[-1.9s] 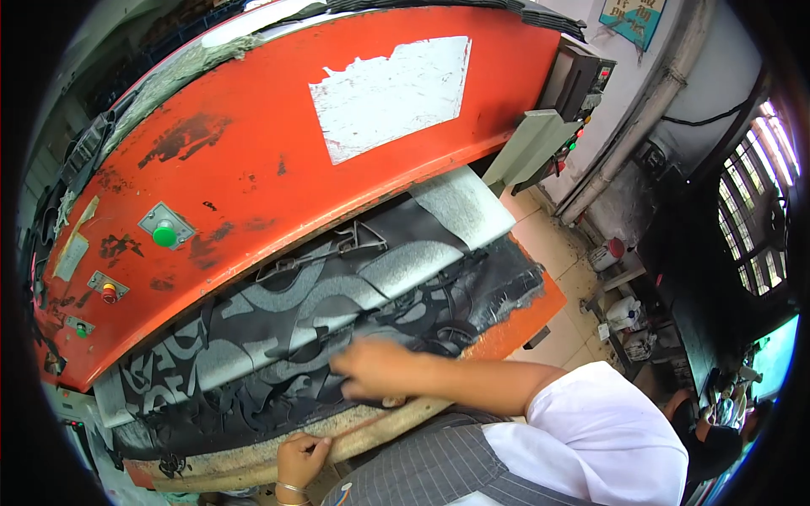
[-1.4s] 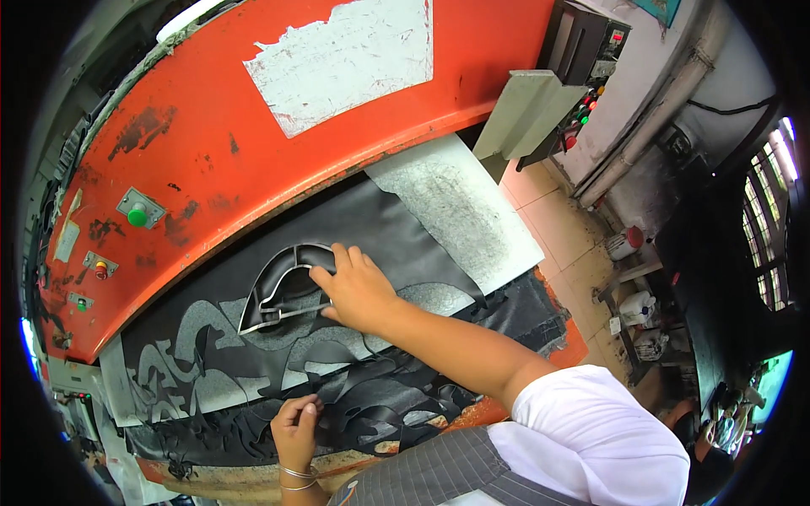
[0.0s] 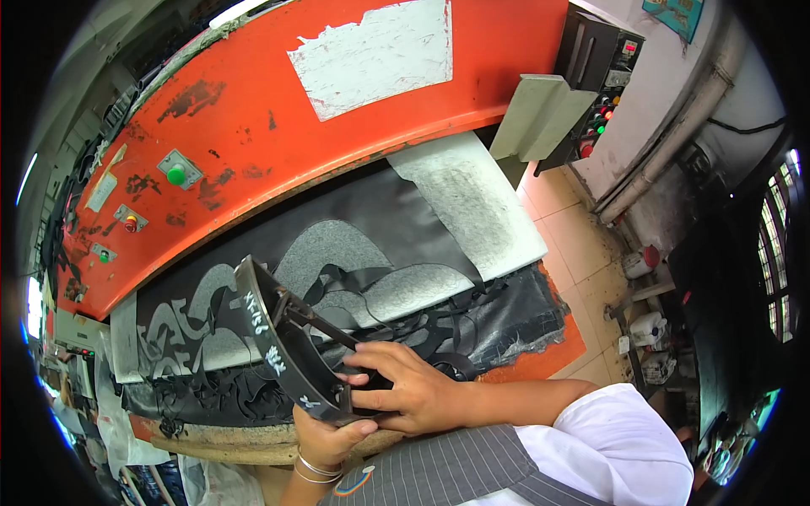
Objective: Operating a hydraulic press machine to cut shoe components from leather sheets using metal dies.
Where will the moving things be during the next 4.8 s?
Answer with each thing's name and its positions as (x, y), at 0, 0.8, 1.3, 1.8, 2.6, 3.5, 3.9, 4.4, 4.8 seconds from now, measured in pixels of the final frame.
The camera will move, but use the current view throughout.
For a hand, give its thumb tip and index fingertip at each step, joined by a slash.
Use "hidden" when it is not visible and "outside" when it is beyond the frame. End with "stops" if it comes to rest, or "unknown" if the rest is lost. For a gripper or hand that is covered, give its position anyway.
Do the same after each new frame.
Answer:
large curved metal cutting die: (299, 342) (345, 361) (382, 414) (362, 491) hidden (477, 282) (461, 227) (401, 293) (343, 407)
bunch of cut black leather pieces: (304, 354) (306, 384) (370, 488) outside outside hidden hidden hidden hidden
left hand: (379, 426)/(345, 376) (309, 389)/(331, 407) (333, 478)/(352, 485) outside outside (344, 224)/(330, 200) (423, 263)/(418, 229) (369, 368)/(361, 355) (269, 413)/(266, 414)
right hand: (372, 418)/(346, 398) (387, 434)/(372, 409) (460, 467)/(433, 443) outside/(420, 496) (460, 389)/(445, 380) (516, 357)/(524, 287) (489, 298)/(504, 238) (459, 352)/(448, 287) (420, 425)/(381, 384)

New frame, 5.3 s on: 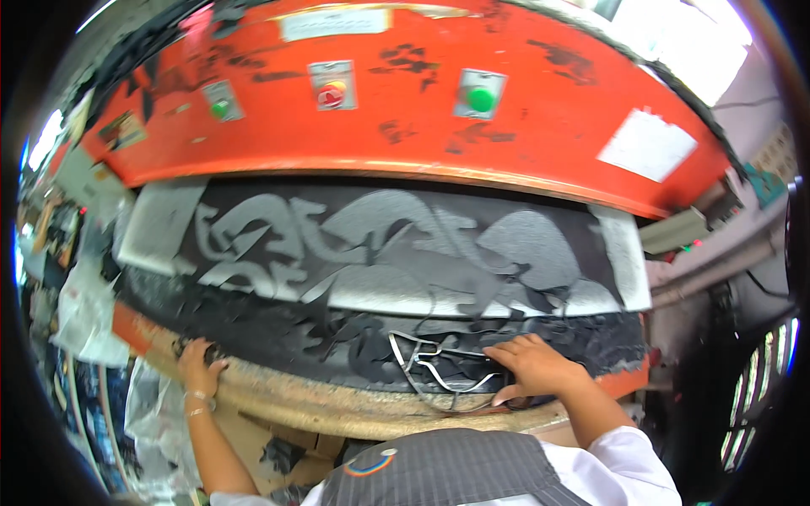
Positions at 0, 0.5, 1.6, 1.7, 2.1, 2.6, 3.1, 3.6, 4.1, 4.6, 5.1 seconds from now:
medium lobed metal cutting die: hidden outside (596, 245) (597, 250) (598, 250) (589, 249) (587, 245) (595, 249) (593, 248) (629, 275) hidden
small oval metal cutting die: (210, 353) (318, 372) (294, 348) (293, 345) (279, 350) (289, 351) (290, 352) (289, 351) (295, 357) (312, 360) (312, 360)
left hand: (224, 367)/(208, 346) (330, 384)/(316, 364) (303, 352)/(279, 338) (298, 353)/(278, 337) (282, 355)/(263, 342) (292, 356)/(272, 344) (288, 355)/(268, 345) (285, 353)/(265, 343) (292, 362)/(270, 341) (217, 179)/(183, 182) (347, 364)/(344, 361)
right hand: (498, 403)/(488, 352) (522, 129)/(533, 71) (589, 270)/(593, 269) (587, 273)/(594, 265) (586, 280)/(601, 260) (569, 242)/(554, 238) (598, 254)/(595, 256) (586, 274)/(600, 255) (586, 277)/(602, 256) (483, 214)/(511, 177) (461, 312)/(478, 281)

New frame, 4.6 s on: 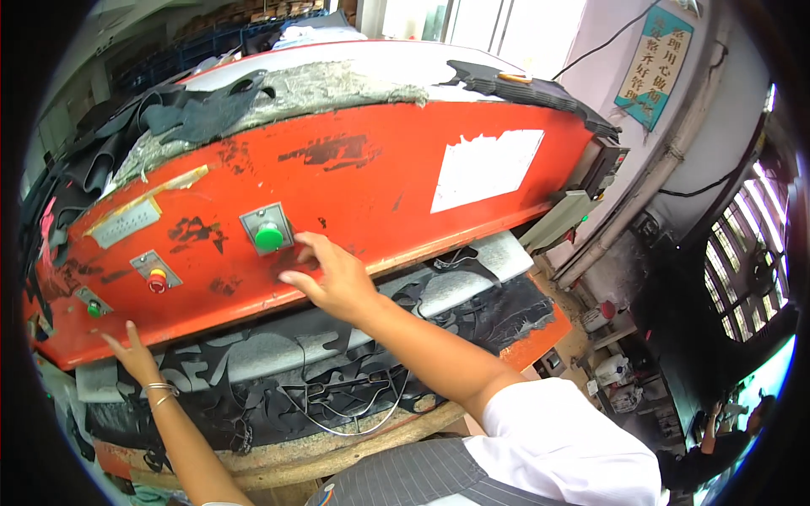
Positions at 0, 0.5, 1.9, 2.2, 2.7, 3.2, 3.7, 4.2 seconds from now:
medium lobed metal cutting die: (456, 259) hidden (470, 293) (466, 360) stops
small oval metal cutting die: (240, 436) (240, 436) (240, 436) (240, 436) (240, 436) (263, 455) (301, 339) (282, 329)
left hand: (124, 322)/(103, 331) (269, 439)/(267, 438) (339, 462)/(336, 472) (345, 460)/(340, 464) (233, 476)/(226, 473) (180, 458)/(178, 455) (258, 360)/(258, 351) (270, 351)/(255, 324)
right hand: (287, 278)/(301, 237) (318, 362)/(322, 331) (471, 322)/(473, 284) (478, 390)/(464, 350) (250, 368)/(227, 341) (290, 461)/(261, 454) (302, 357)/(301, 327) (293, 345)/(288, 323)

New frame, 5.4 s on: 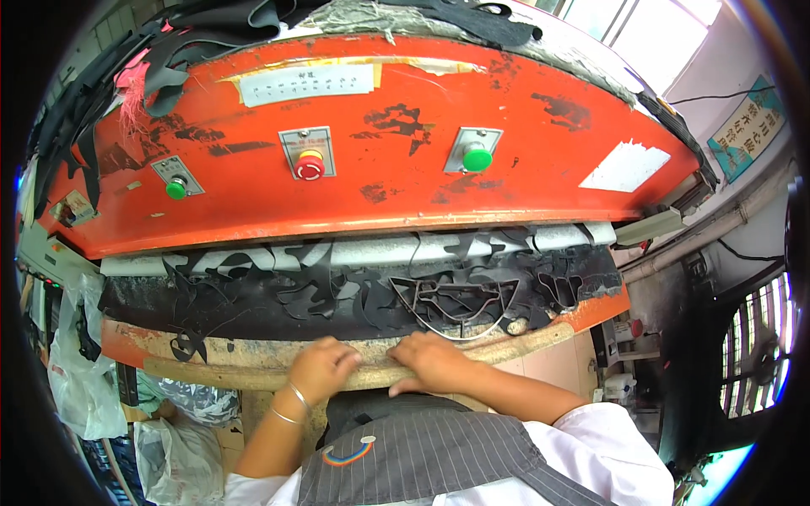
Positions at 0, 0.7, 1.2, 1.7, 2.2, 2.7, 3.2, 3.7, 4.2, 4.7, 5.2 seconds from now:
small oval metal cutting die: hidden (392, 209) (428, 215) (432, 212) (432, 212) (432, 212) (426, 214) (457, 216) stops
left hand: (357, 359)/(353, 358) (377, 261)/(370, 239) (417, 249)/(407, 228) (249, 168)/(254, 176) (323, 307)/(315, 314) (389, 362)/(381, 362) (420, 266)/(422, 236) (447, 261)/(443, 247) (340, 209)/(335, 204) (283, 272)/(275, 284) (375, 353)/(369, 354)
right hand: (395, 391)/(394, 355) (390, 225)/(408, 203) (428, 237)/(434, 207) (455, 200)/(475, 168) (417, 348)/(422, 326) (423, 376)/(415, 361) (441, 220)/(425, 214) (460, 241)/(458, 213) (476, 225)/(490, 186) (434, 291)/(443, 274) (416, 353)/(412, 346)

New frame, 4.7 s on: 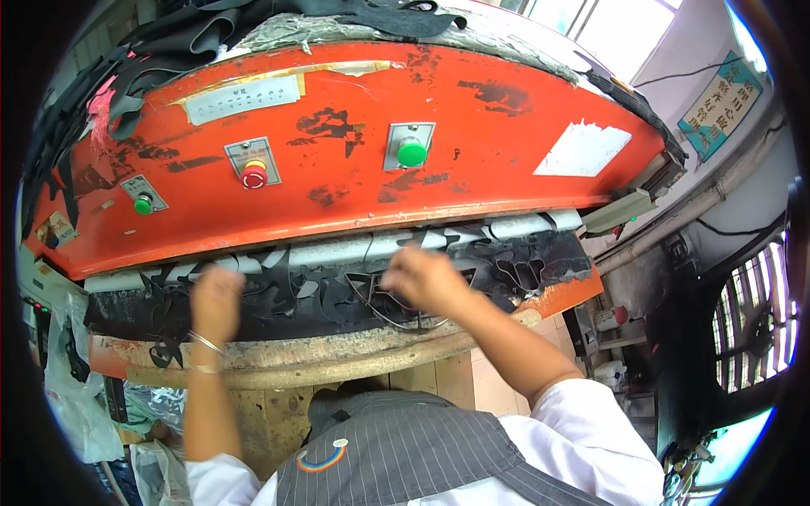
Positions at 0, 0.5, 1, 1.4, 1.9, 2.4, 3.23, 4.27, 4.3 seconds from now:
small oval metal cutting die: (412, 208) (412, 208) (399, 196) (494, 164) (486, 172) (486, 150) (521, 185) (155, 261) (151, 263)
left hand: (238, 274)/(233, 287) (334, 353)/(329, 354) (377, 221)/(374, 196) (388, 232)/(387, 204) (380, 244)/(380, 218) (140, 167)/(123, 162) (374, 377)/(368, 383) (171, 277)/(169, 266) (172, 278)/(170, 265)
right hand: (385, 285)/(394, 267) (377, 352)/(372, 344) (386, 213)/(400, 201) (476, 177)/(487, 178) (475, 191)/(492, 177) (364, 97)/(383, 87) (519, 185)/(535, 187) (190, 279)/(192, 254) (184, 281)/(183, 257)

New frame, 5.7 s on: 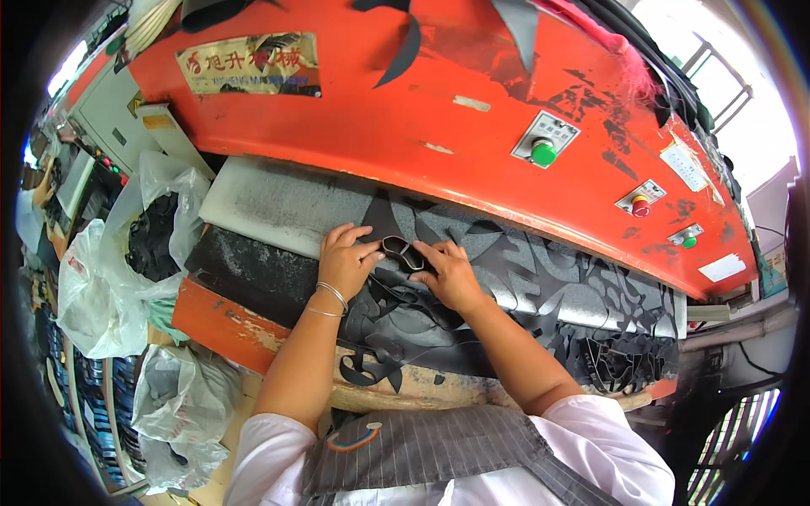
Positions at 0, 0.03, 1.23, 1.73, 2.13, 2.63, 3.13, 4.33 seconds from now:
small oval metal cutting die: (402, 253) (402, 253) hidden (389, 249) (378, 207) (375, 203) (383, 224) (369, 213)
left hand: (380, 256)/(380, 244) (378, 256)/(377, 243) (404, 389)/(389, 384) (379, 285)/(375, 277) (362, 250)/(357, 219) (363, 250)/(353, 215) (535, 246)/(527, 240) (376, 374)/(363, 375)
right hand: (415, 279)/(419, 241) (415, 282)/(420, 239) (580, 258)/(588, 234) (390, 267)/(410, 243) (376, 214)/(387, 200) (376, 207)/(401, 195) (712, 245)/(707, 253) (357, 220)/(375, 207)

